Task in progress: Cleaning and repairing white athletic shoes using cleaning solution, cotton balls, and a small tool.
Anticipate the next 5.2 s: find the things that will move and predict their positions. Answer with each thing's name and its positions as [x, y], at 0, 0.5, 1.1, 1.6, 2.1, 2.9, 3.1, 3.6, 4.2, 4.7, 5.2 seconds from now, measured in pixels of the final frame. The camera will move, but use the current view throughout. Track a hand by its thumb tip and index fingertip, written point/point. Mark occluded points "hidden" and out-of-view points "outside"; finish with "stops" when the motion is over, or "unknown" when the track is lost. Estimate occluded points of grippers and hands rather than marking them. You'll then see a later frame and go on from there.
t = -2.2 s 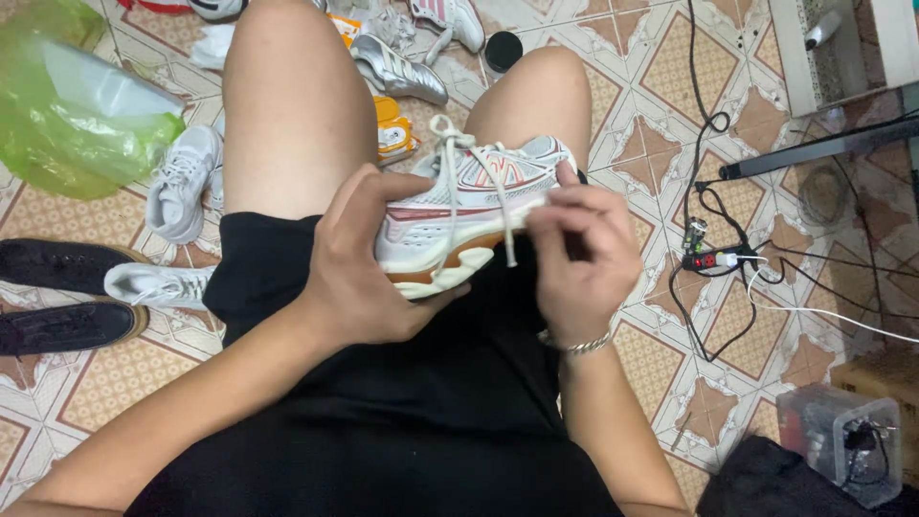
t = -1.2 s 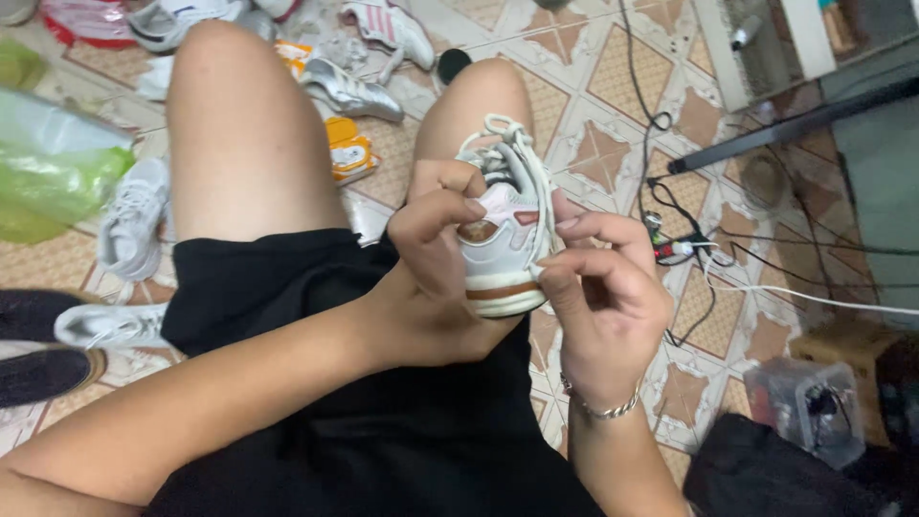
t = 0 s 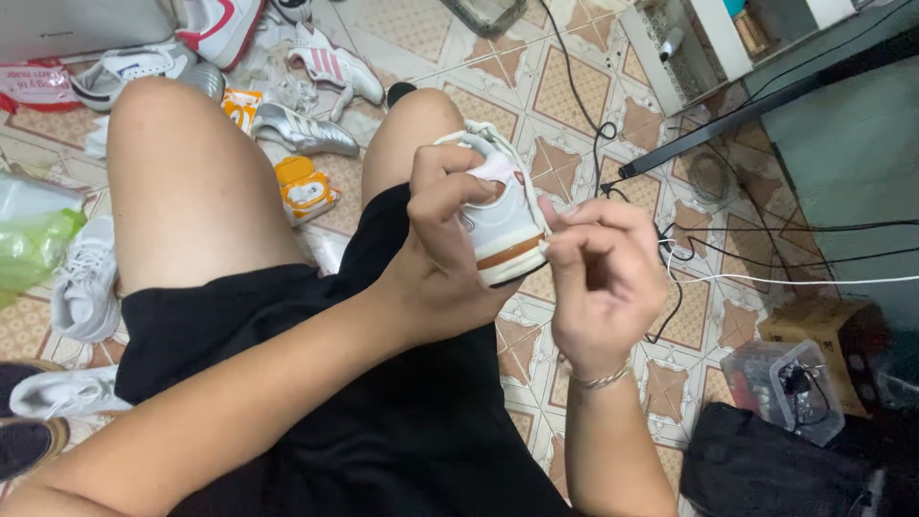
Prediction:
white sneaker with red and brown trim: [495, 208] [502, 191] [508, 184] [510, 185] [509, 189] [505, 191] [493, 203] [442, 252] [435, 238] [465, 252] [452, 246]
small white cotton ball: [544, 244] hidden hidden hidden hidden hidden hidden [501, 251] hidden hidden hidden
left hand: [545, 248]/[485, 195] [548, 242]/[500, 181] [554, 234]/[503, 158] [562, 226]/[504, 168] [550, 226]/[494, 167] [552, 229]/[489, 182] [546, 239]/[477, 190] [469, 294]/[415, 256] [461, 306]/[418, 247] [507, 305]/[461, 230] [490, 305]/[450, 234]
right hand: [547, 242]/[553, 247] [524, 243]/[533, 246] [524, 236]/[537, 236] [528, 238]/[535, 239] [551, 220]/[553, 225] [526, 234]/[531, 231] [519, 241]/[533, 237] [505, 255]/[509, 259] [436, 310]/[437, 311] [494, 280]/[503, 273] [458, 298]/[470, 288]

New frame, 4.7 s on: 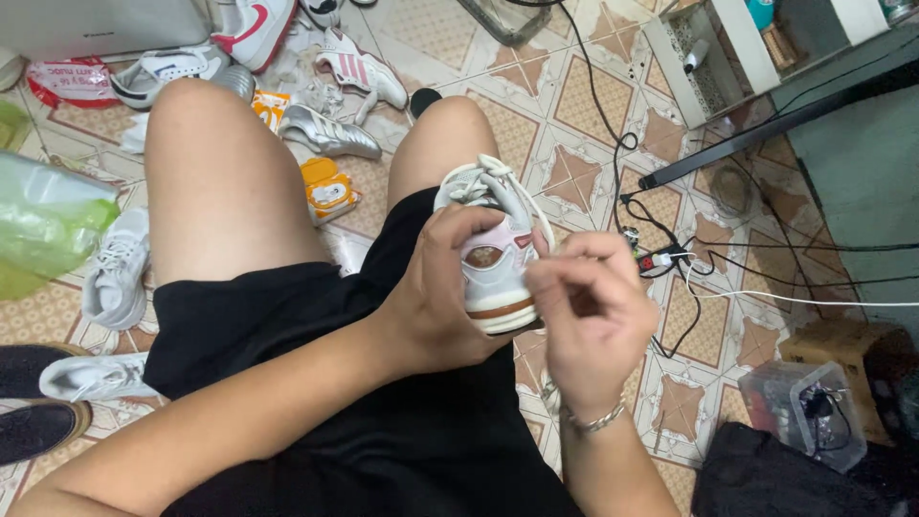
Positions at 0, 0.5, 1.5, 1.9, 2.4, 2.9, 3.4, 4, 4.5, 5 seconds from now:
white sneaker with red and brown trim: [492, 247] [481, 241] [384, 257] [404, 263] [404, 252] [310, 205] [297, 152] [427, 208] [431, 233] [430, 240]
small white cotton ball: hidden hidden [419, 266] [412, 283] [402, 306] [517, 251] [428, 185] hidden hidden hidden
left hand: [530, 302]/[492, 225] [513, 302]/[482, 227] [367, 329]/[314, 250] [394, 329]/[362, 261] [397, 328]/[343, 252] [335, 304]/[242, 228] [315, 198]/[273, 158] [314, 181]/[311, 111] [80, 186]/[79, 178] [111, 225]/[92, 207]
right hand: [520, 276]/[529, 269] [485, 291]/[497, 282] [420, 268]/[431, 262] [410, 283]/[414, 282] [409, 304]/[416, 302] [527, 247]/[529, 247] [423, 187]/[424, 176] [434, 223]/[429, 231] [434, 244]/[443, 247] [427, 238]/[436, 224]

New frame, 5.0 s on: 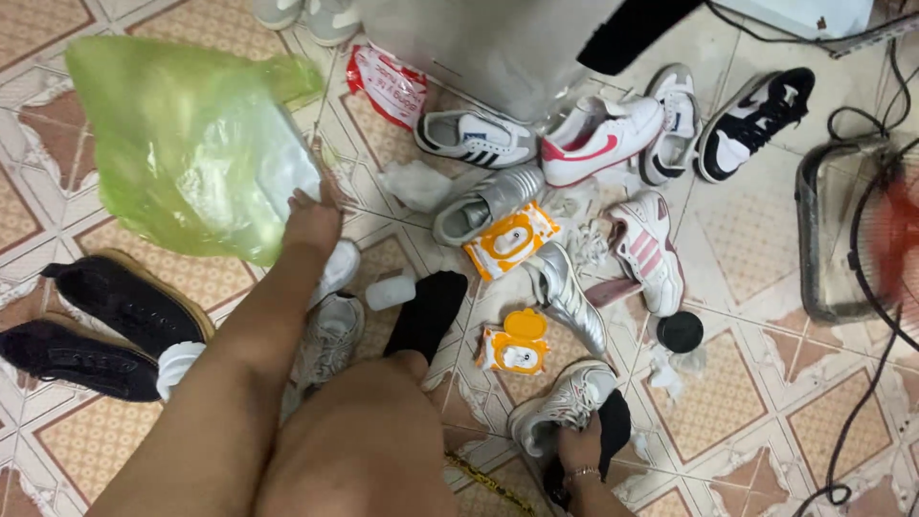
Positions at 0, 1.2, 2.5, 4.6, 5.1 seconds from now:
white sneaker with red and brown trim: [563, 406] [570, 373] stops
clear plastic bag: [287, 165] [152, 255] [725, 385] hidden [700, 373]
left hand: [324, 210]/[321, 181] [119, 194]/[72, 200] [650, 323]/[589, 272] unknown
right hand: [565, 418]/[582, 403] [601, 361]/[637, 349] outside unknown

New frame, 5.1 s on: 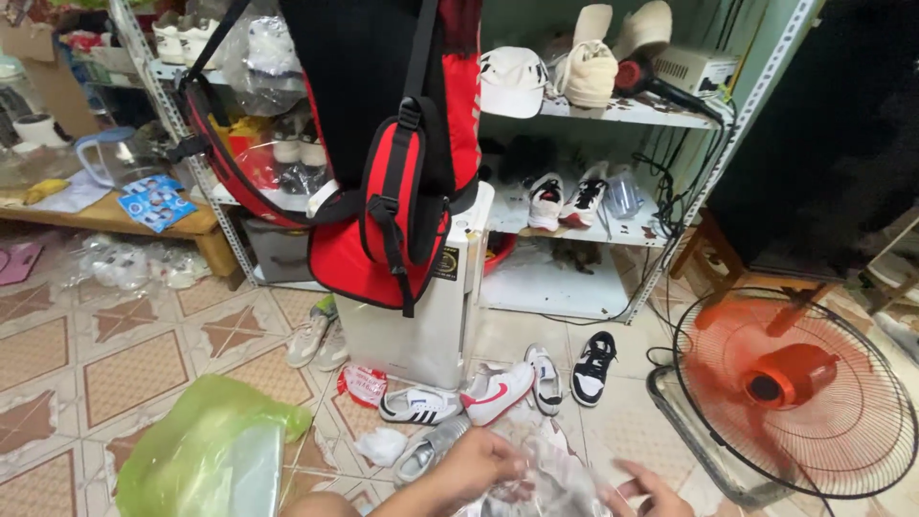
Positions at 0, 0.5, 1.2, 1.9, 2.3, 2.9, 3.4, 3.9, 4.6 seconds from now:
clear plastic bag: [546, 477] [405, 505] outside [487, 463] [410, 465] [407, 507] outside outside outside
left hand: [523, 460]/[526, 469] [556, 484]/[523, 491] [553, 495]/[562, 477] [450, 407]/[470, 376] [484, 448]/[492, 434] [486, 499]/[506, 482] outside outside outside
right hand: [597, 497]/[609, 475] outside [564, 494]/[587, 465] outside outside outside outside outside outside

